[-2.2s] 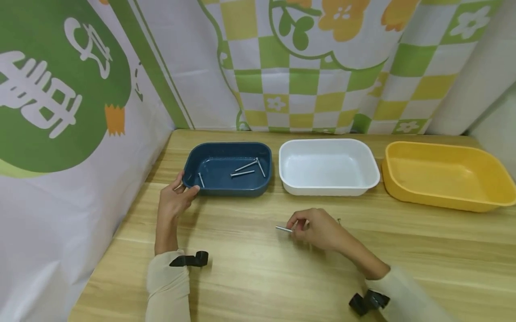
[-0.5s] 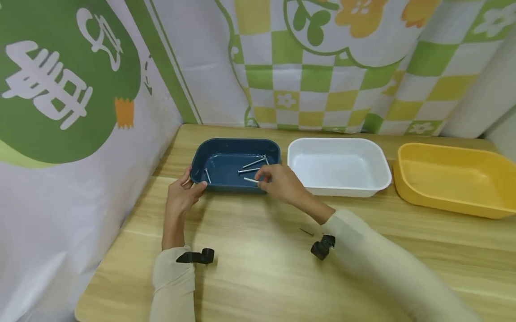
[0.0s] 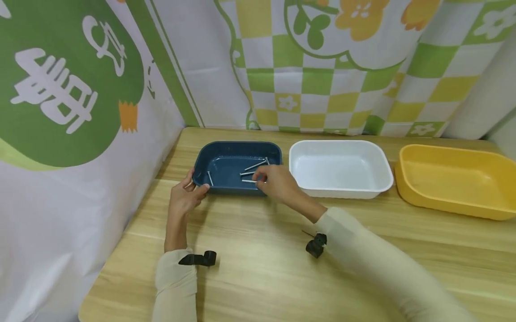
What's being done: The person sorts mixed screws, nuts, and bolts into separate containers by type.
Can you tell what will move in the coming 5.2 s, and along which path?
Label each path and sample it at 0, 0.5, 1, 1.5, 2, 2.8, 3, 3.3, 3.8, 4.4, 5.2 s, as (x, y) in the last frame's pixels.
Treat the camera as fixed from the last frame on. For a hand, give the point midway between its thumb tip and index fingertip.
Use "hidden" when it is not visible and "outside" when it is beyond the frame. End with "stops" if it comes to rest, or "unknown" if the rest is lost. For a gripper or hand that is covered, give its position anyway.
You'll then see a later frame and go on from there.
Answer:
long silver bolt: (250, 182) (258, 181) (266, 180) stops
left hand: (206, 176) (205, 176) (205, 176) (202, 177) (221, 175) (295, 170) (299, 171) stops
right hand: (259, 182) (259, 181) (275, 178) (286, 179) (309, 183) (338, 188) (342, 189) (345, 191) (345, 197) (346, 213) (367, 216)

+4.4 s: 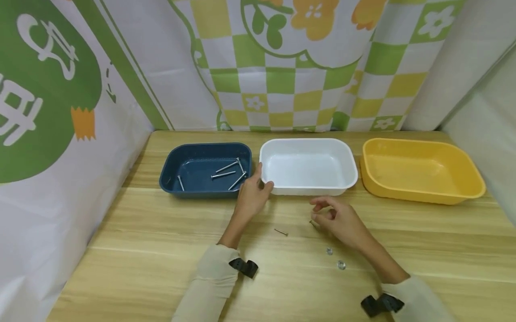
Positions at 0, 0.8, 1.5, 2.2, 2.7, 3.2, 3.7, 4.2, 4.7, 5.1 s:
small dark screw: hidden (320, 222) (320, 222) (318, 223) (316, 224) (313, 215) (310, 200) (309, 187) (315, 176) (313, 180)
right hand: (314, 209) (334, 210) (323, 219) (318, 221) (318, 223) (315, 217) (312, 200) (312, 187) (315, 177) (316, 175)

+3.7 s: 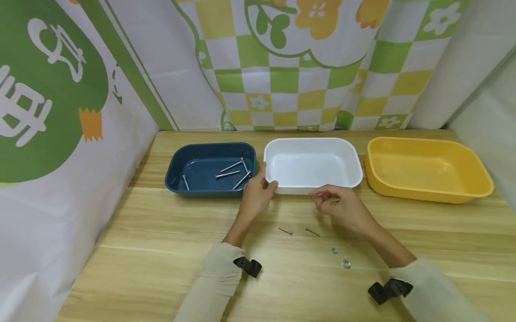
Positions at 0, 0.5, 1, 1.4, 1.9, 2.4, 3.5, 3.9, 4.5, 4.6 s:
small dark screw: (314, 199) (313, 186) (319, 175) (317, 179) (290, 164) stops
right hand: (316, 200) (316, 186) (320, 176) (320, 174) (320, 175) (319, 181) (328, 198) (328, 205) (324, 218) (323, 218)

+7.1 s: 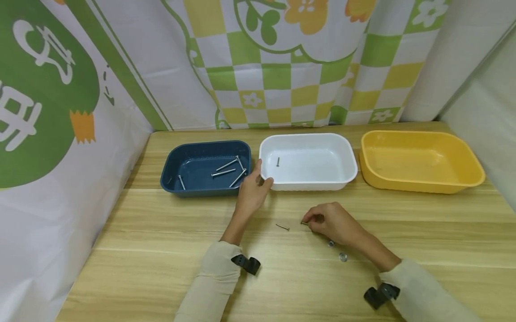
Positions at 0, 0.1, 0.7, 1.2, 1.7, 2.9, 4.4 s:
small brass-colored screw: (306, 224) (305, 223) (304, 218) (303, 199) (309, 173) (314, 181) (314, 181)
right hand: (309, 223) (309, 222) (308, 216) (308, 199) (313, 175) (320, 169) (317, 203)

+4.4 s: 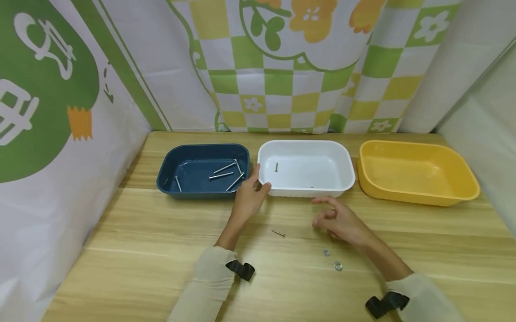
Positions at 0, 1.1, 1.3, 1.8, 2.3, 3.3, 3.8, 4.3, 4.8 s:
thin dark screw: (278, 233) (278, 233) (278, 233) (278, 233) (276, 232) (277, 234) (279, 233) (282, 216) (289, 205)
right hand: (315, 210) (292, 224) (288, 225) (283, 230) (282, 235) (283, 231) (285, 229) (290, 218) (296, 206)

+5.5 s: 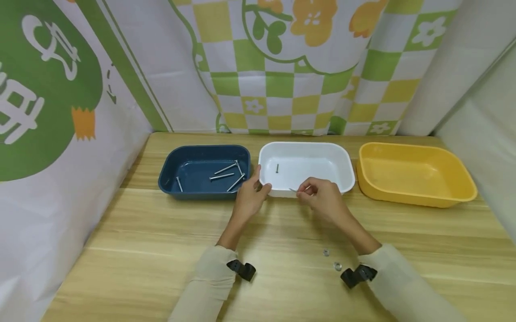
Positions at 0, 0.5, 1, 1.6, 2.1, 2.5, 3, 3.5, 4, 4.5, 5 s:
thin dark screw: (294, 191) (297, 185) (300, 182) hidden hidden hidden hidden hidden hidden hidden hidden
left hand: (268, 173) (268, 173) (268, 173) (268, 173) (269, 173) (267, 174) (269, 177) (282, 183) (302, 197) (312, 210) (301, 221)
right hand: (301, 194) (304, 187) (308, 184) (308, 185) (310, 182) (316, 181) (331, 176) (344, 177) (371, 173) (420, 165) (474, 171)

